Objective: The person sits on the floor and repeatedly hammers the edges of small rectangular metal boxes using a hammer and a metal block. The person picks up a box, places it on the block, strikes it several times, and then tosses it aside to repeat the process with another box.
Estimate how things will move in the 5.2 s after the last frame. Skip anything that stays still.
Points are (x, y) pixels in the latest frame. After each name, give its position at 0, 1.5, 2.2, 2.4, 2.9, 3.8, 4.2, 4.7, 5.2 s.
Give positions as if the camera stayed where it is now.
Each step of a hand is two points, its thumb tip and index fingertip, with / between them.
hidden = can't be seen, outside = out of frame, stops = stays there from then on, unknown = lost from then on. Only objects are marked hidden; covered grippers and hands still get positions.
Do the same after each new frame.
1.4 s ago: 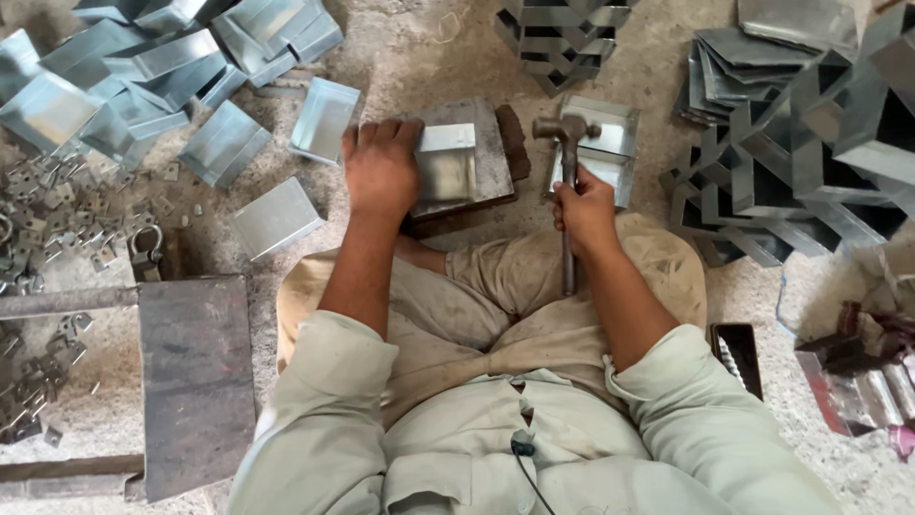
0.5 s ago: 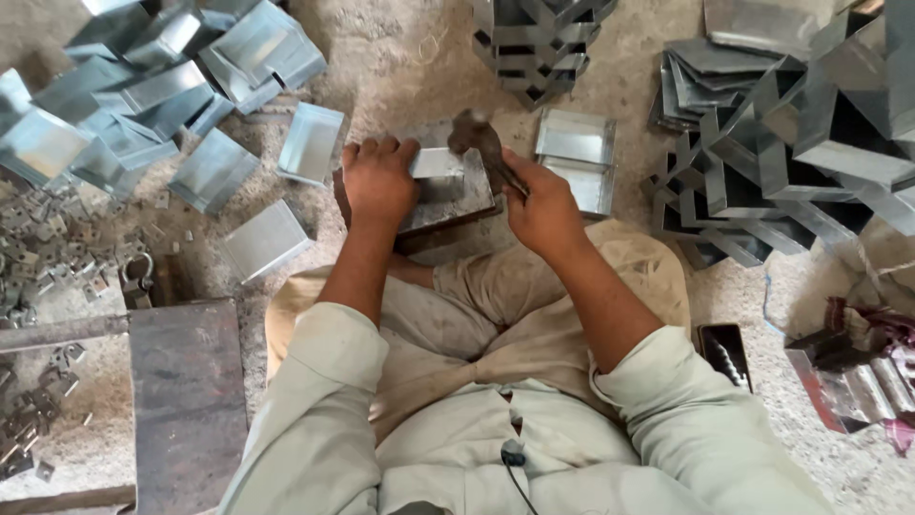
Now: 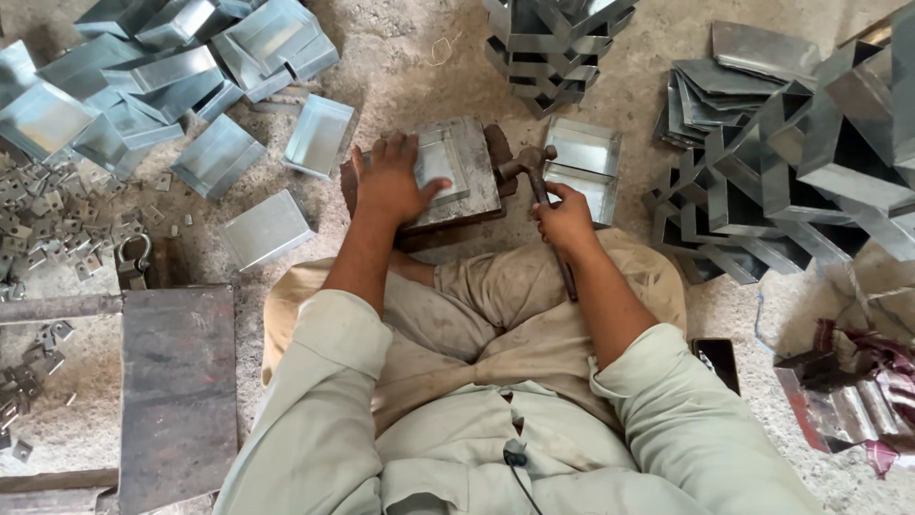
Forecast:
ball-peen hammer: (542, 197) (507, 182) (509, 225) (509, 225) (509, 225) (509, 225) (509, 225) (565, 153) (519, 168)
shallow rectangular sheet-metal box: (422, 172) (409, 210) (236, 38) stops
shallow rectangular sheet-metal box: (586, 195) (586, 195) (586, 195) (586, 195) (586, 195) (553, 166) (468, 225) (428, 189) (433, 185)
left hand: (444, 181)/(412, 135) (417, 201)/(391, 182) (296, 109)/(242, 71) (357, 157)/(326, 141) (370, 159)/(357, 149) (405, 154)/(434, 168) (442, 203)/(442, 187) (431, 174)/(440, 160) (434, 174)/(441, 159)
right hand: (536, 206)/(541, 183) (510, 212)/(517, 185) (543, 182)/(554, 160) (574, 145)/(582, 133) (563, 243)/(577, 242) (541, 181)/(579, 195) (515, 197)/(531, 194) (561, 183)/(585, 147) (541, 185)/(541, 146)

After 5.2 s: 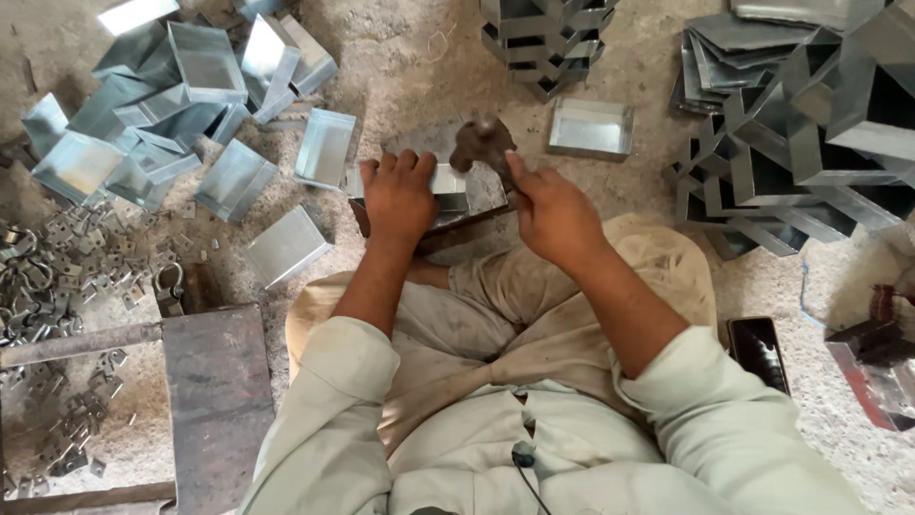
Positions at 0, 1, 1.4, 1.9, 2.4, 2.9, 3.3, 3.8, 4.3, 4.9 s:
ball-peen hammer: (502, 169) (534, 177) (537, 179) (663, 157) (541, 204) (556, 194) (558, 198) (719, 150) (543, 157) (511, 177)
shallow rectangular sheet-metal box: (423, 192) (421, 190) (429, 197) (400, 223) (419, 208) (421, 186) (423, 201) (420, 189) stops
left hand: (422, 181)/(427, 165) (450, 211)/(404, 145) (435, 243)/(407, 162) (397, 208)/(389, 203) (432, 235)/(392, 160) (450, 206)/(417, 154) (393, 182)/(400, 161) (416, 180)/(425, 168) stops
right hand: (525, 185)/(519, 145) (532, 200)/(533, 166) (534, 198)/(535, 165) (605, 188)/(609, 161) (530, 203)/(529, 189) (544, 190)/(545, 193) (543, 193)/(544, 191) (621, 178)/(675, 130) (528, 189)/(541, 144) (514, 195)/(518, 163)

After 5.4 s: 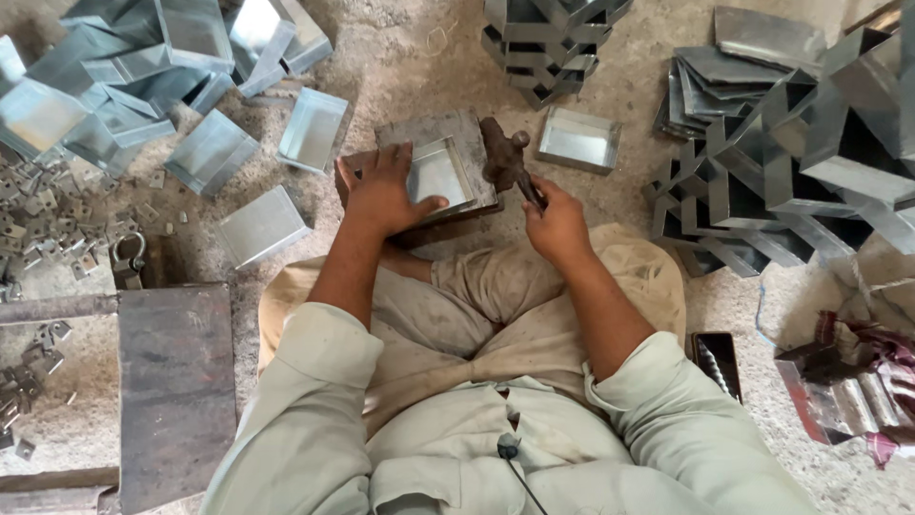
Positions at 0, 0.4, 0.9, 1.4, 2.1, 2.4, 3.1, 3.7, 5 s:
ball-peen hammer: (525, 183) (523, 174) (555, 175) (510, 181) (743, 146) (518, 157) (508, 170) (541, 161) (550, 197)
shallow rectangular sheet-metal box: (426, 179) (435, 180) (431, 199) (413, 201) (448, 130) (448, 129) (441, 132) (421, 185) (431, 168)
left hand: (445, 207)/(406, 142) (427, 234)/(410, 147) (421, 229)/(396, 154) (398, 193)/(403, 198) (452, 193)/(393, 110) (452, 193)/(393, 114) (452, 191)/(390, 114) (397, 185)/(407, 191) (419, 174)/(375, 149)
right hand: (526, 203)/(532, 175) (530, 199)/(537, 173) (557, 195)/(571, 170) (538, 206)/(539, 178) (701, 182)/(751, 150) (559, 177)/(570, 151) (526, 184)/(538, 163) (538, 182)/(552, 162) (540, 202)/(539, 197)

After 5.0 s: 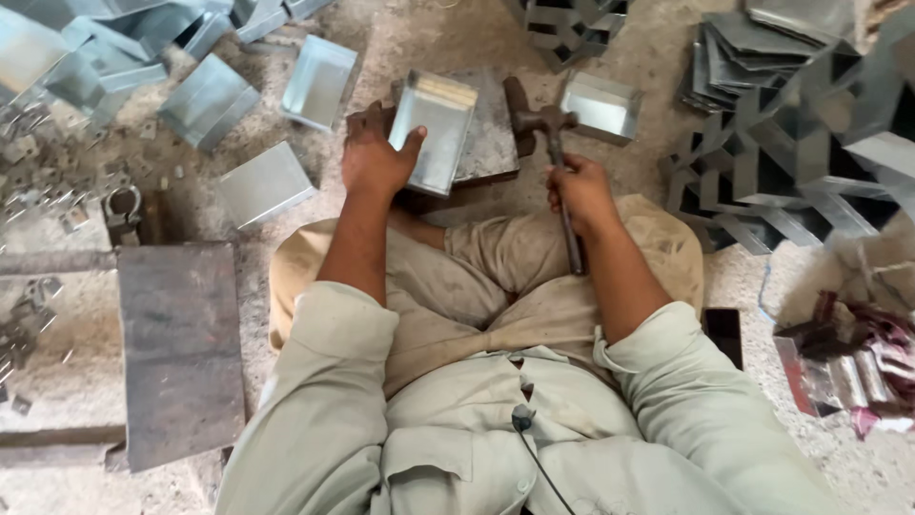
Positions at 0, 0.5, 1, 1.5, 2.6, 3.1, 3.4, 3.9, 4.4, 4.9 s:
ball-peen hammer: (559, 169) (558, 170) (551, 170) (513, 173) (506, 193) (506, 193) (506, 193) (502, 186) (499, 165) (533, 141)
shallow rectangular sheet-metal box: (432, 132) (435, 127) outside outside stops
shallow rectangular sheet-metal box: (600, 106) (600, 106) (600, 106) (600, 106) (600, 106) (588, 121) (578, 134) (450, 150) (389, 165) (401, 157)
left hand: (424, 136)/(378, 106) (403, 137)/(392, 124) outside (403, 125)/(395, 119) (389, 122)/(374, 109) (390, 126)/(378, 116) (392, 128)/(381, 121) (398, 149)/(381, 129) (336, 146)/(324, 131) (347, 140)/(345, 109)
right hand: (546, 174)/(545, 168) (546, 172)/(545, 158) (541, 171)/(541, 152) (506, 186)/(511, 156) (570, 169)/(580, 162) (584, 156)/(593, 145) (582, 153)/(593, 143) (483, 186)/(497, 150) (498, 183)/(507, 156) (534, 150)/(540, 135)

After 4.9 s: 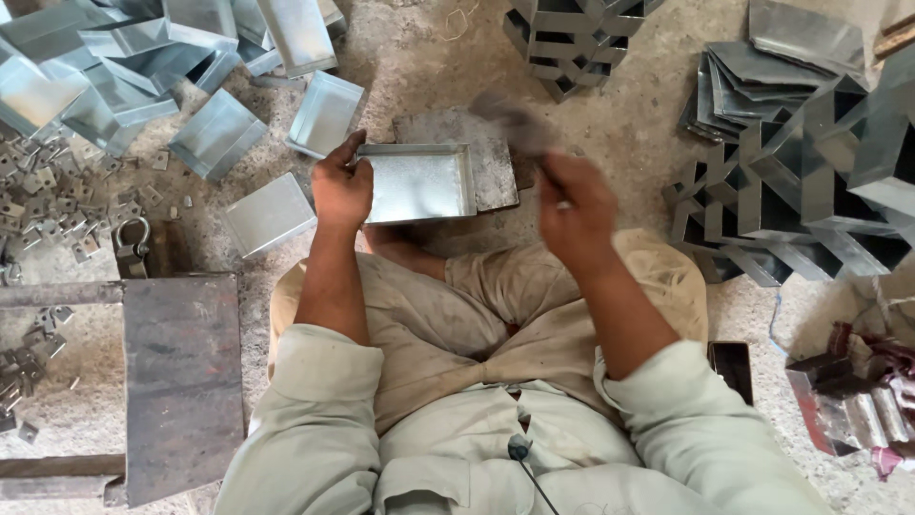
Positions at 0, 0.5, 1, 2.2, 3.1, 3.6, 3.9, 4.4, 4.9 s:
ball-peen hammer: (543, 164) (518, 169) (526, 178) (546, 199) (742, 139) (623, 123) (582, 137) (592, 159) (578, 147)
shallow rectangular sheet-metal box: (415, 182) (422, 185) (432, 189) (435, 180) (426, 145) (432, 145) (433, 149) (443, 137) (454, 152)
left hand: (362, 163)/(361, 133) (371, 164)/(367, 136) (381, 167)/(375, 141) (408, 158)/(388, 110) (402, 132)/(392, 103) (405, 131)/(395, 102) (406, 134)/(398, 101) (410, 141)/(427, 113) (442, 138)/(452, 130)
right hand: (545, 175)/(550, 161) (525, 184)/(522, 162) (534, 194)/(536, 171) (543, 208)/(543, 186) (688, 171)/(720, 155) (584, 160)/(605, 138) (572, 163)/(590, 138) (588, 187)/(611, 153) (571, 166)/(582, 132)

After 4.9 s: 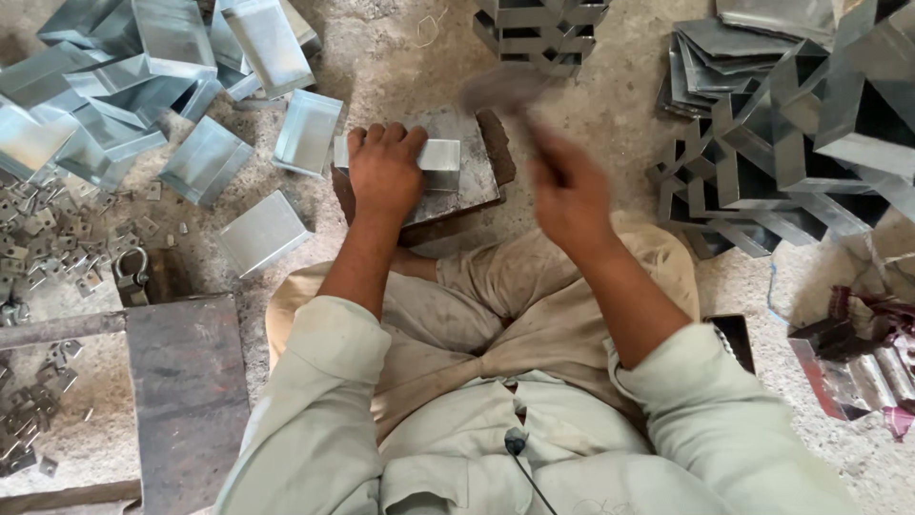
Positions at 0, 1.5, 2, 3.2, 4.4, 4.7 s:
ball-peen hammer: (539, 143) (453, 124) (504, 148) (510, 160) (547, 182) (618, 137)
shallow rectangular sheet-metal box: (415, 163) (462, 134) (458, 139) (420, 159) stops
left hand: (409, 152)/(418, 143) (434, 152)/(417, 136) (432, 141)/(416, 136) (412, 147)/(422, 134) (378, 157)/(392, 136) (399, 168)/(403, 144)
right hand: (530, 161)/(534, 128) (468, 152)/(468, 118) (508, 170)/(521, 138) (513, 183)/(514, 142) (534, 177)/(533, 169) (594, 161)/(630, 121)

